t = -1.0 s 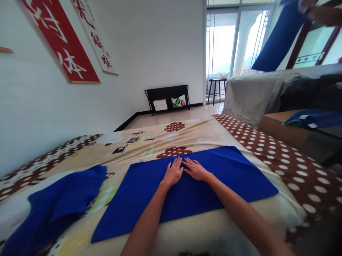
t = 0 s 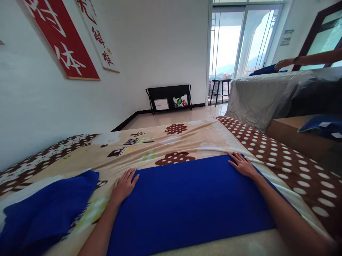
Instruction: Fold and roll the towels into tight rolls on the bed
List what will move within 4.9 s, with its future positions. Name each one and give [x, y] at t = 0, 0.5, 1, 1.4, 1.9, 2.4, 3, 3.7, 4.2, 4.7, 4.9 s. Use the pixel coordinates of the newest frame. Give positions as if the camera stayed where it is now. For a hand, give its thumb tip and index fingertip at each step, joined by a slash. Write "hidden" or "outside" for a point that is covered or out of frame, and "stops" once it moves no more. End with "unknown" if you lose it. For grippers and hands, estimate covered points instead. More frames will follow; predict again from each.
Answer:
left hand: [137, 177]/[135, 169] [136, 178]/[135, 170] [136, 178]/[135, 170] [135, 178]/[135, 171] [166, 176]/[165, 167] [136, 178]/[136, 170] [161, 176]/[160, 168] [137, 179]/[134, 172] [136, 180]/[133, 173] [180, 174]/[178, 164] [145, 179]/[144, 170]
right hand: [229, 162]/[229, 154] [228, 162]/[228, 154] [229, 162]/[228, 154] [220, 163]/[218, 154] [201, 168]/[199, 161] [228, 160]/[229, 152] [224, 163]/[223, 157] [234, 162]/[235, 156] [235, 162]/[236, 156] [190, 173]/[188, 165] [224, 164]/[222, 157]

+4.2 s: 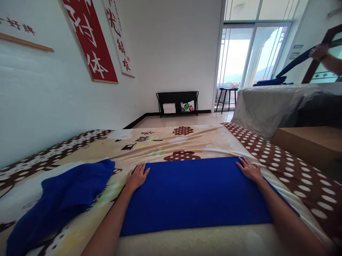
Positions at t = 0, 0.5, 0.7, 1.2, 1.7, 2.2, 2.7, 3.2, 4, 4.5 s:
blue towel: [197, 193] [192, 193] [193, 193] [193, 191] [194, 191] [195, 191] [195, 189] [211, 146] [182, 127] [183, 129]
left hand: [147, 171]/[144, 164] [186, 169]/[185, 161] [155, 170]/[154, 163] [191, 191]/[192, 178] [112, 237]/[116, 215] [189, 161]/[188, 160] [195, 156]/[193, 155] [160, 108]/[157, 107] [146, 105]/[142, 102] [143, 106]/[134, 106]
right hand: [238, 164]/[240, 158] [196, 168]/[194, 162] [228, 164]/[226, 158] [203, 190]/[200, 178] [284, 220]/[279, 202] [211, 232]/[203, 222] [207, 224]/[198, 215] unknown

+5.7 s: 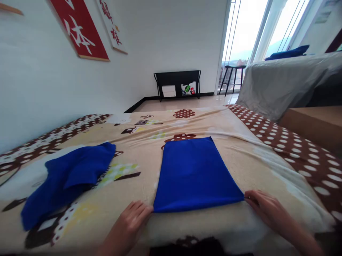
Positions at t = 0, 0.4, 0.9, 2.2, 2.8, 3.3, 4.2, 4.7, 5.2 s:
blue towel: [194, 174] [195, 181] stops
left hand: [144, 213]/[154, 210] [149, 222]/[151, 223] [190, 197]/[190, 180] [187, 149]/[186, 142] [171, 146]/[168, 142] [170, 142]/[168, 140] [171, 140]/[170, 140] [179, 142]/[178, 137] [180, 150]/[178, 142]
right hand: [248, 202]/[244, 201] [250, 213]/[250, 216] [198, 193]/[197, 177] [193, 147]/[193, 140] [209, 142]/[211, 138] [211, 139]/[213, 138] [210, 137]/[212, 136] [203, 140]/[202, 135] [204, 147]/[207, 139]

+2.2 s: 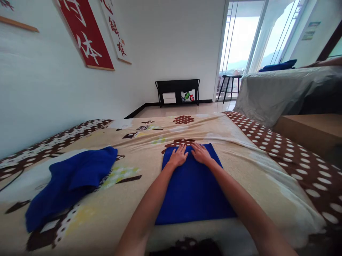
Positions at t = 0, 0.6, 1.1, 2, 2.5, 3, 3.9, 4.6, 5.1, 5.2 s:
left hand: [187, 153]/[186, 147] [171, 151]/[168, 146] [170, 147]/[168, 145] [172, 145]/[170, 145] [179, 147]/[178, 142] [180, 155]/[178, 147] [182, 224]/[192, 205] [154, 222]/[162, 215] [156, 208]/[159, 204] [155, 209]/[159, 204]
right hand: [192, 151]/[192, 145] [207, 147]/[209, 143] [210, 144]/[212, 143] [208, 143]/[210, 142] [202, 144]/[201, 141] [203, 151]/[206, 144] [218, 226]/[207, 209] [244, 217]/[237, 211] [238, 199]/[235, 197] [239, 200]/[237, 194]

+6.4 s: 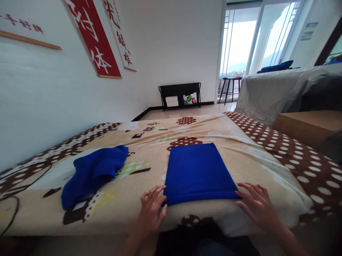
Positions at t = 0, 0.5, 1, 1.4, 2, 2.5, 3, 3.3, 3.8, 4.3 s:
left hand: [165, 203]/[167, 201] [192, 209]/[202, 198] [167, 206]/[175, 196] [165, 198]/[168, 197] [189, 199]/[194, 190] [193, 195]/[194, 182] [198, 189]/[198, 177] [173, 186]/[173, 175] [165, 192]/[172, 185] [164, 195]/[169, 190]
right hand: [238, 200]/[236, 194] [212, 210]/[201, 196] [237, 205]/[231, 191] [236, 192]/[233, 190] [217, 192]/[212, 186] [210, 192]/[208, 179] [202, 188]/[199, 177] [225, 179]/[223, 170] [232, 183]/[223, 175] [235, 186]/[228, 183]

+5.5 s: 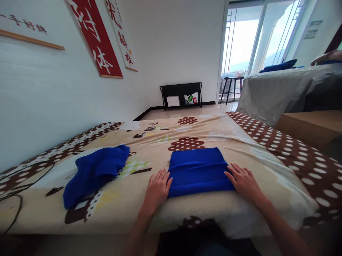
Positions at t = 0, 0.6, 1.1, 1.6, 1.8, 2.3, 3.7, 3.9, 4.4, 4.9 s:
left hand: [172, 180]/[172, 173] [168, 193]/[176, 186] [176, 189]/[182, 181] [180, 181]/[179, 175] [198, 184]/[201, 175] [171, 184]/[175, 178] [178, 181]/[177, 176] [195, 182]/[196, 177] [174, 179]/[175, 171] [171, 190]/[179, 180]
right hand: [226, 176]/[225, 169] [234, 184]/[225, 180] [228, 182]/[221, 178] [219, 178]/[220, 172] [203, 182]/[201, 175] [226, 178]/[222, 172] [216, 175]/[220, 173] [202, 180]/[201, 175] [222, 173]/[219, 168] [230, 183]/[219, 174]

